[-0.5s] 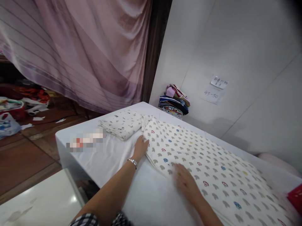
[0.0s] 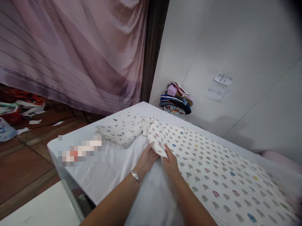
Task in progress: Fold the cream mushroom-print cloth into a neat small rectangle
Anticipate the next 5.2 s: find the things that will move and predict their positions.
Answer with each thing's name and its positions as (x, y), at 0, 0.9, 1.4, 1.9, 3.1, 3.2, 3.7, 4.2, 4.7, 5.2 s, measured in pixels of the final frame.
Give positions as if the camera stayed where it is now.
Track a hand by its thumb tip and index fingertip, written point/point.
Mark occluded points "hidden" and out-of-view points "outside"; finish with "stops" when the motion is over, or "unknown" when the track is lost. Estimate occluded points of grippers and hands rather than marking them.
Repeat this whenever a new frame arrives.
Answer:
cream mushroom-print cloth: (215, 171) (215, 161) (211, 162) (208, 161) (220, 168) (222, 168) (226, 171) (219, 163) (183, 147) (197, 154)
left hand: (153, 143)/(157, 144) (159, 141)/(166, 134) (161, 175)/(162, 173) (162, 179)/(162, 177) (163, 177)/(167, 160) (164, 184)/(168, 163) (157, 183)/(172, 172) (160, 183)/(172, 179) (122, 128)/(119, 123) (121, 134)/(119, 127)
right hand: (165, 158)/(164, 144) (162, 168)/(155, 160) (158, 148)/(155, 151) (141, 133)/(143, 127) (199, 156)/(195, 146) (199, 156)/(194, 147) (201, 144)/(198, 143) (197, 148)/(195, 146) (178, 99)/(176, 99) unknown

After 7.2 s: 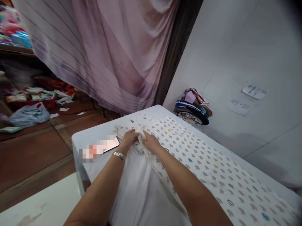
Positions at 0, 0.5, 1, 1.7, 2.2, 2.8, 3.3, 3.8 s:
cream mushroom-print cloth: (226, 188) (225, 183) (224, 184) (223, 184) (220, 175) (215, 170) (217, 171) (215, 165)
left hand: (140, 132)/(136, 129) (136, 133)/(137, 130) (136, 131)/(137, 132) (134, 130)/(134, 131) (134, 131)/(134, 132) stops
right hand: (144, 139)/(143, 131) (142, 131)/(140, 126) (138, 138)/(137, 130) (138, 141)/(137, 139) (150, 127)/(148, 124) (148, 123)/(147, 121) (158, 121)/(155, 120) (157, 122)/(155, 121)

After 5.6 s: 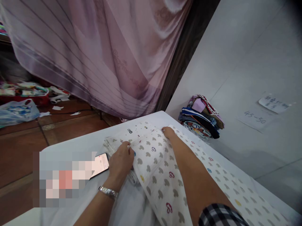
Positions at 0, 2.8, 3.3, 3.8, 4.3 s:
cream mushroom-print cloth: (241, 201) (229, 206) (224, 205) outside outside

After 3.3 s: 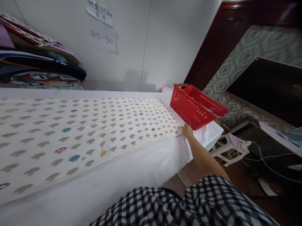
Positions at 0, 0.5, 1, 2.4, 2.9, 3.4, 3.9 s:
cream mushroom-print cloth: (101, 127) (96, 129) (96, 130) (96, 127) stops
right hand: (181, 127)/(180, 126) (151, 143)/(148, 144) (150, 142)/(147, 143) (167, 139)/(164, 138) (165, 138)/(163, 140) (164, 137)/(165, 140) (167, 139)/(164, 139)

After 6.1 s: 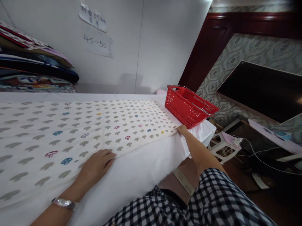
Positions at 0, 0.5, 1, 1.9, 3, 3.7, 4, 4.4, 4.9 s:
cream mushroom-print cloth: (91, 129) (91, 129) (92, 129) (92, 129) (86, 136) (86, 131) (85, 133) stops
left hand: (113, 159)/(116, 157) (113, 159)/(115, 157) (113, 159)/(116, 157) (113, 159)/(116, 158) (112, 165)/(111, 167) outside outside outside outside

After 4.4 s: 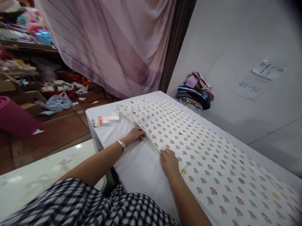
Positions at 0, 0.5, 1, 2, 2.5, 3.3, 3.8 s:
left hand: (147, 133)/(146, 134) (145, 134)/(143, 135) (151, 140)/(150, 140) (153, 142)/(153, 144) (142, 127)/(141, 128) (137, 122)/(137, 124) (134, 117)/(134, 120)

